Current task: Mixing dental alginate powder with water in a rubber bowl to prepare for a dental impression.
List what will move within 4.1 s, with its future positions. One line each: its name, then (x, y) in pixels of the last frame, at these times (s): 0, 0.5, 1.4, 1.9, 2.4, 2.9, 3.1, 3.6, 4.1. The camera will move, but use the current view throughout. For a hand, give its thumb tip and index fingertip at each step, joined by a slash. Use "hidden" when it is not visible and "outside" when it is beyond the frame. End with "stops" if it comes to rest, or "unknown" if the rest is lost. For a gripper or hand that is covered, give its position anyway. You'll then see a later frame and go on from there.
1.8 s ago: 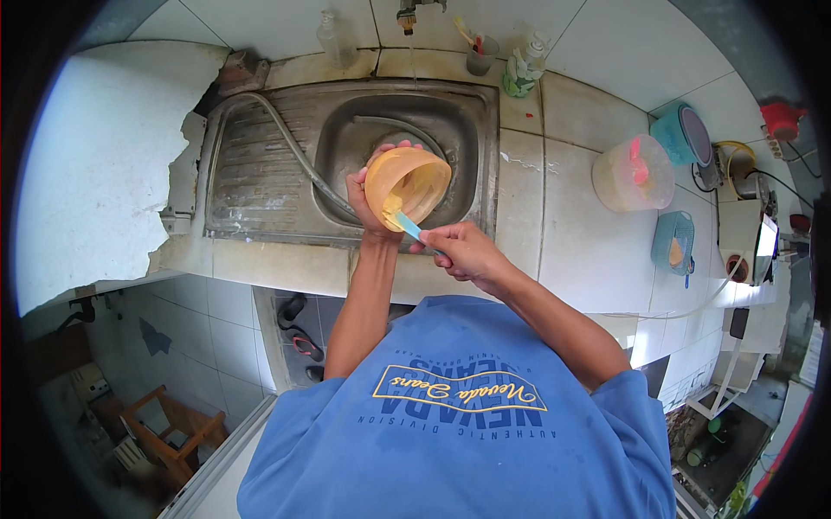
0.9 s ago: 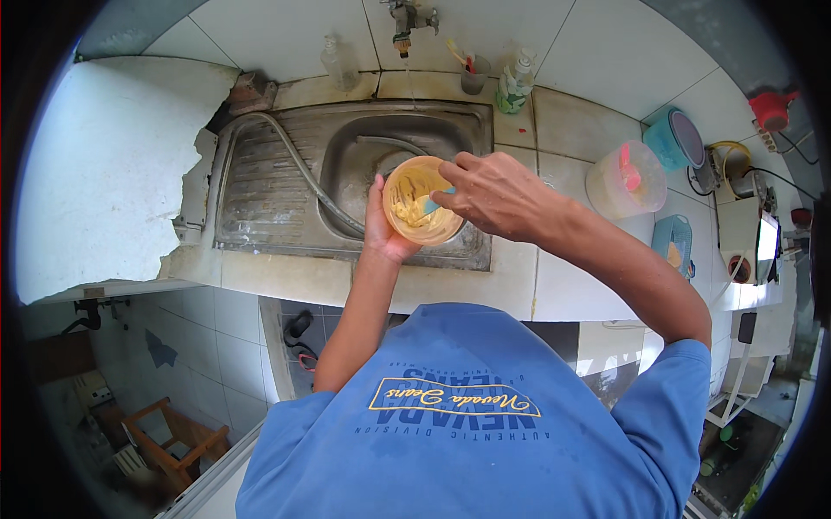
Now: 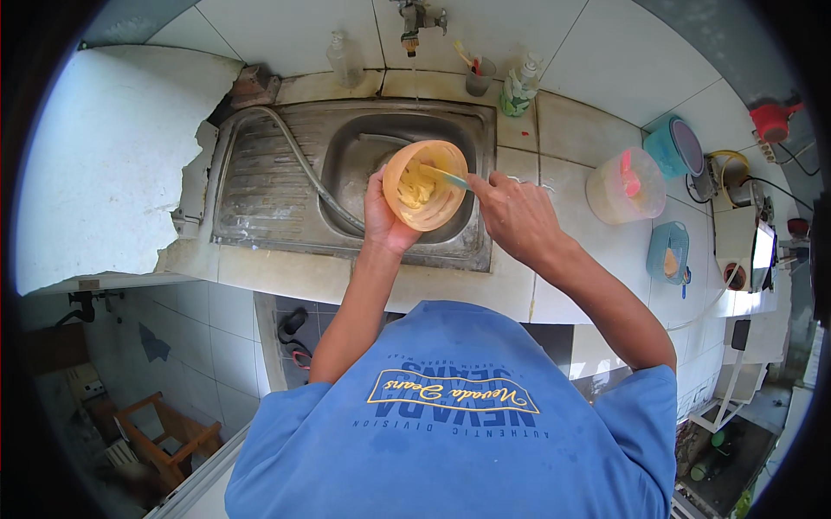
orange rubber mixing bowl: (425, 186) (421, 189) (414, 196) (416, 199) (418, 196) (421, 191) (411, 178) (400, 171) (387, 164)
light blue mixing spatula: (452, 179) (448, 207) (433, 192) (429, 220) (432, 197) (440, 207) (436, 207) (434, 205) (425, 189)
left hand: (385, 167)/(420, 155) (380, 176)/(412, 159) (379, 184)/(405, 169) (378, 183)/(407, 170) (379, 178)/(409, 166) (381, 177)/(409, 162) (374, 174)/(402, 153) (364, 168)/(389, 149) (351, 163)/(379, 142)
right hand: (488, 202)/(472, 180) (473, 208)/(469, 204) (464, 208)/(459, 201) (451, 225)/(451, 221) (459, 218)/(457, 211) (465, 224)/(455, 208) (464, 233)/(445, 211) (458, 218)/(450, 208) (452, 220)/(443, 199)

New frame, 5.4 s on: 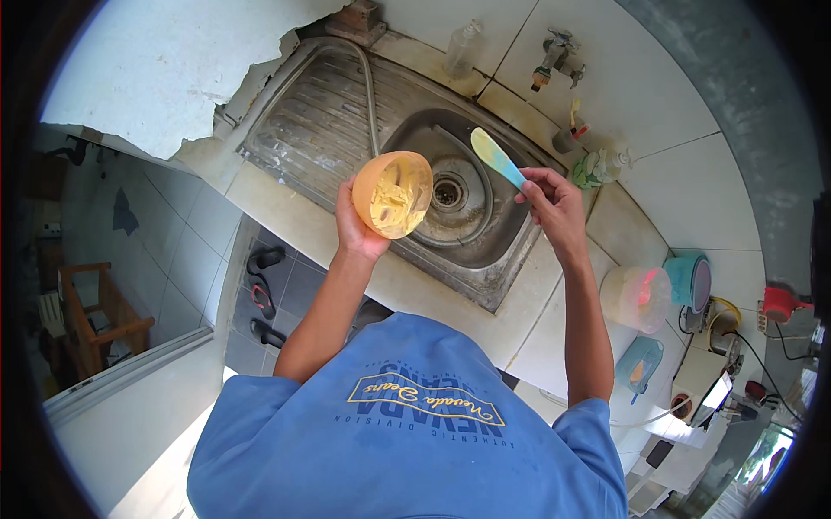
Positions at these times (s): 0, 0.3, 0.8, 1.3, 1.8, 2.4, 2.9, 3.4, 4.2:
orange rubber mixing bowl: (392, 195) (418, 203) (432, 209) (434, 213) (437, 219) (477, 249) (526, 328) (571, 429) (630, 433)
light blue mixing spatula: (503, 163) (467, 231) (460, 190) (458, 228) (465, 229) (515, 249) (517, 366) (572, 454) (635, 450)
left hand: (354, 178)/(386, 164) (380, 177)/(411, 167) (395, 180)/(429, 175) (399, 190)/(432, 181) (405, 194)/(438, 188) (463, 216)/(488, 222) (532, 296)/(550, 306) (592, 412)/(584, 424) (648, 412)/(641, 429)
right hand: (525, 184)/(518, 175) (487, 239)/(487, 228) (486, 226)/(481, 215) (478, 237)/(481, 237) (473, 250)/(477, 250) (518, 278)/(526, 273) (525, 379)/(517, 375) (575, 466)/(578, 461) (627, 468)/(633, 459)

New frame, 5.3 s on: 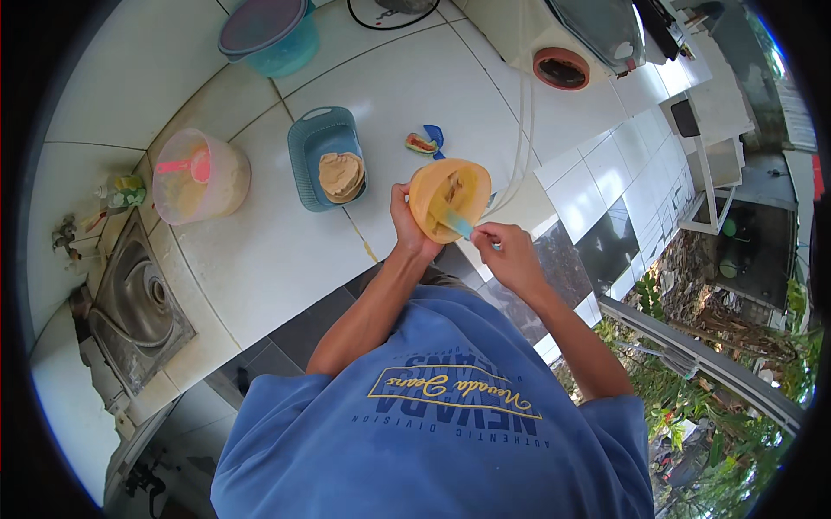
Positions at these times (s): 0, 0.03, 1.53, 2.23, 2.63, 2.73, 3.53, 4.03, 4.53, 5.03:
orange rubber mixing bowl: (449, 200) (450, 202) (409, 180) (386, 185) (384, 203) (387, 203) (381, 188) (429, 220) (365, 188) (375, 179)
light blue mixing spatula: (460, 226) (475, 210) (425, 199) (404, 167) (404, 187) (409, 193) (410, 172) (456, 245) (384, 229) (400, 205)
left hand: (409, 182)/(438, 166) (410, 185)/(438, 169) (365, 175)/(397, 152) (343, 163)/(380, 145) (345, 165)/(386, 153) (350, 166)/(389, 155) (329, 166)/(372, 141) (384, 205)/(410, 185) (336, 175)/(358, 157) (335, 166)/(361, 151)
right hand: (470, 237)/(468, 244) (477, 223)/(479, 225) (458, 214)/(449, 200) (447, 185)/(427, 175) (455, 201)/(443, 193) (455, 202)/(444, 194) (476, 199)/(453, 184) (468, 244)/(467, 248) (408, 221)/(408, 227) (409, 212)/(419, 223)

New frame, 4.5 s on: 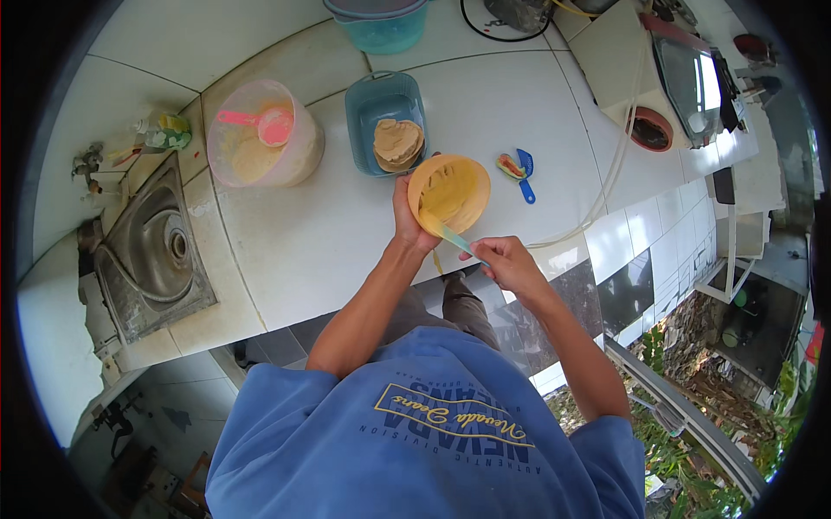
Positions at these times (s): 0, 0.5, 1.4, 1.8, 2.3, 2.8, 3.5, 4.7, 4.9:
orange rubber mixing bowl: (448, 193) (461, 188) (467, 184) (474, 192) (475, 201) (477, 206) (473, 180) (510, 190) (521, 196)
light blue mixing spatula: (456, 240) (481, 221) (484, 211) (496, 222) (503, 226) (502, 240) (535, 247) (593, 234) (572, 194)
left hand: (421, 172)/(447, 159) (423, 162)/(453, 155) (423, 157)/(462, 150) (431, 158)/(471, 154) (432, 165)/(473, 162) (436, 165)/(477, 164) (416, 166)/(462, 137) (453, 187)/(490, 146) (459, 190)/(497, 154)
right hand: (483, 238)/(479, 243) (490, 231)/(495, 244) (511, 235)/(512, 224) (518, 245)/(519, 233) (524, 256)/(529, 242) (530, 275)/(530, 259) (553, 278)/(542, 258) (621, 244)/(613, 228) (609, 216)/(597, 197)

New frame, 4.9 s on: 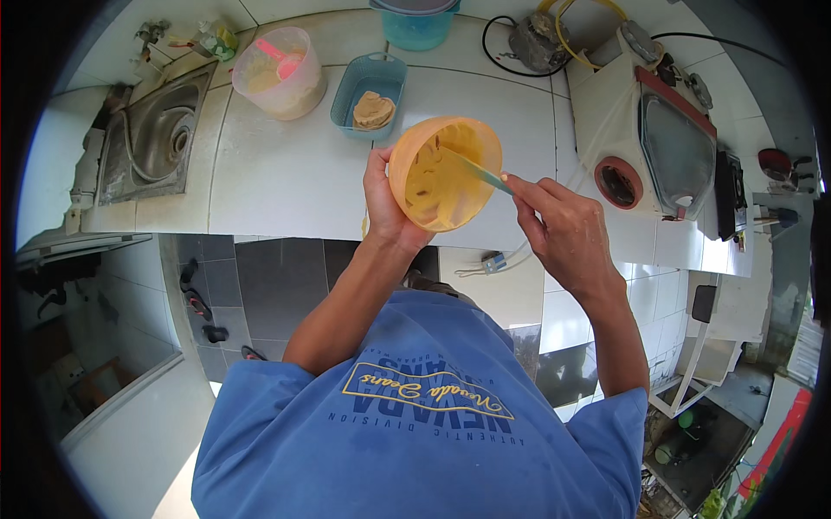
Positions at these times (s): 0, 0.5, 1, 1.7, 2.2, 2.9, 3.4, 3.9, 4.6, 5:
orange rubber mixing bowl: (444, 173) (429, 183) (426, 195) (425, 192) (428, 186) (412, 180) (412, 175) (412, 179) (333, 249) (352, 253)
light blue mixing spatula: (484, 175) (466, 192) (458, 220) (460, 213) (468, 195) (423, 192) (423, 184) (418, 213) (496, 187) (488, 186)
left hand: (390, 146)/(434, 131) (387, 170)/(421, 155) (388, 183)/(416, 170) (391, 178)/(415, 165) (397, 175)/(417, 166) (375, 160)/(409, 148) (371, 153)/(409, 140) (373, 159)/(408, 145) (300, 236)/(324, 223) (316, 237)/(343, 224)
right hand: (520, 210)/(510, 186) (481, 215)/(479, 214) (478, 220)/(483, 228) (486, 202)/(491, 213) (486, 203)/(493, 214) (450, 205)/(457, 202) (451, 202)/(458, 207) (441, 225)/(441, 224) (510, 204)/(511, 204) (505, 202)/(507, 204)

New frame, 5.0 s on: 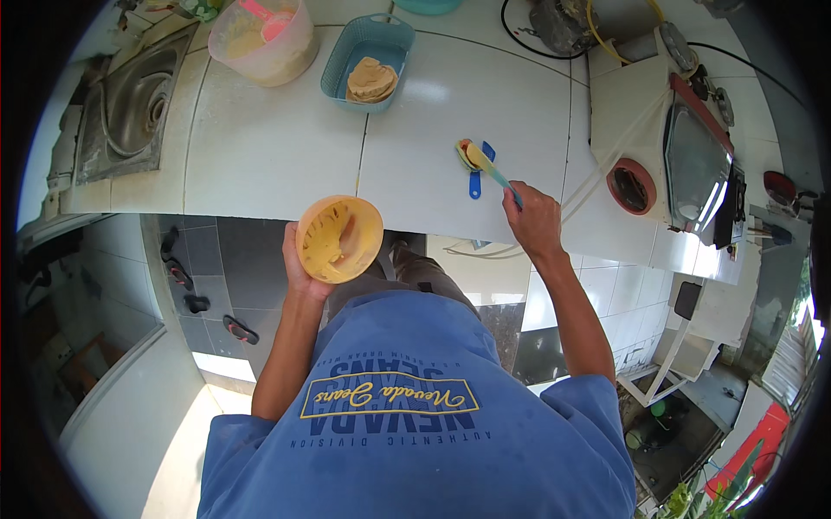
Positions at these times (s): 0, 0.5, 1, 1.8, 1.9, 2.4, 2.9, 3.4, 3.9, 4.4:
orange rubber mixing bowl: (339, 239) (340, 236) (342, 228) (361, 164) (350, 154) (332, 156) (329, 165) stops
light blue mixing spatula: (493, 173) (494, 172) (494, 173) (391, 195) (378, 182) (371, 137) (368, 166) stops
blue dental impression tray: (474, 161) (474, 161) (474, 161) (474, 161) (474, 161) (466, 212) (461, 235) (449, 244) (450, 236) (445, 228)
left hand: (300, 220)/(330, 206) (303, 217)/(332, 202) (306, 211)/(334, 197) (336, 168)/(369, 153) (323, 157)/(357, 144) (322, 157)/(354, 152) (277, 222)/(304, 218) (250, 195)/(279, 199) (242, 201)/(269, 201) (240, 199)/(267, 198)
right hand: (509, 191)/(511, 193) (508, 193)/(511, 192) (509, 192)/(512, 195) (489, 181)/(502, 185) (474, 183)/(493, 181) (457, 235)/(473, 225) (444, 240)/(435, 242) (444, 246)/(433, 249) (441, 243)/(431, 247) (435, 239)/(425, 242)

